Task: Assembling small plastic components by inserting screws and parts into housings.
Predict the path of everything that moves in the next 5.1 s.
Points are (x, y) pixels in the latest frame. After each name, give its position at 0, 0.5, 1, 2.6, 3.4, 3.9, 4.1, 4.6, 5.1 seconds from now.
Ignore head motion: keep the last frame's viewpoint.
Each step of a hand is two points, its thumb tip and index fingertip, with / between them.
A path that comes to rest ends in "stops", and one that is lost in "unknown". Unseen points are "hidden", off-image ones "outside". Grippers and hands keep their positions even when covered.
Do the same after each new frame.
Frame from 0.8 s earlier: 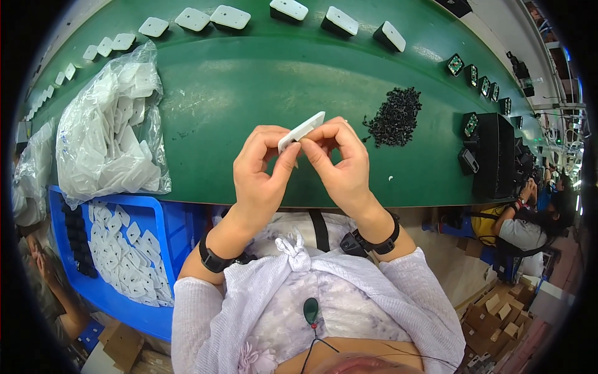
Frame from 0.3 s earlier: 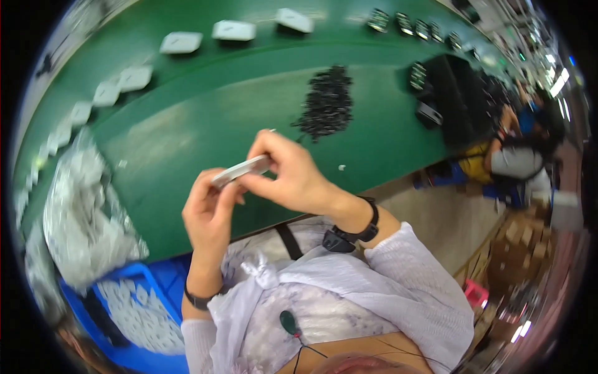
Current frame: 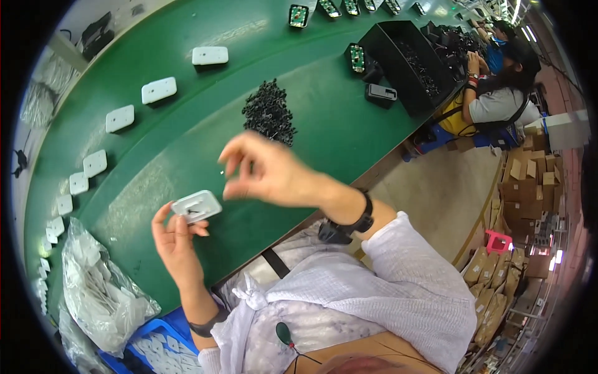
white plastic cover: (197, 207) (169, 229) (179, 212) (174, 222) (234, 45) (217, 51) stops
black housing with circuit board: (356, 58) (328, 49) (238, 219) (204, 155) (210, 96) (218, 61) stops
white plastic cover: hidden hidden hidden hidden hidden hidden hidden (164, 229) (189, 223)
left hand: (182, 216)/(177, 200) (155, 224)/(144, 213) (178, 233)/(162, 212) (197, 214)/(195, 200) (138, 308)/(118, 297) (136, 311)/(119, 300) (126, 305)/(114, 298) (157, 242)/(154, 237) (189, 253)/(179, 232)
right hand: (226, 192)/(230, 163) (317, 46)/(331, 29) (258, 226)/(238, 216) (189, 205)/(179, 169) (238, 37)/(236, 31) (232, 34)/(234, 29) (239, 96)/(242, 87) (243, 160)/(242, 155) (240, 148)/(240, 145)

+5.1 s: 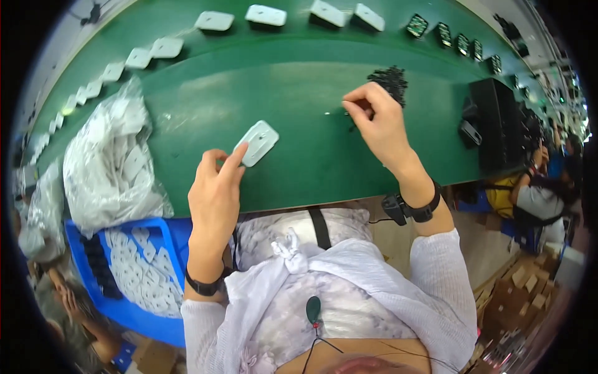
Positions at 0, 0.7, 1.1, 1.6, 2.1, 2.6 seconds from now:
white plastic cover: (256, 143) (278, 143) (283, 135) (282, 136) (297, 142) (257, 129)
small black plastic part: hidden (301, 124) (283, 134) (269, 131) (257, 128) (247, 126)
left hand: (237, 171)/(242, 146) (273, 144)/(269, 127) (272, 145)/(275, 133) (273, 149)/(275, 149) (288, 149)/(289, 148) (233, 117)/(238, 113)
right hand: (348, 102)/(350, 100) (311, 126)/(313, 121) (293, 141)/(297, 135) (284, 148)/(291, 145) (301, 149)/(313, 137) (385, 20)/(402, 11)

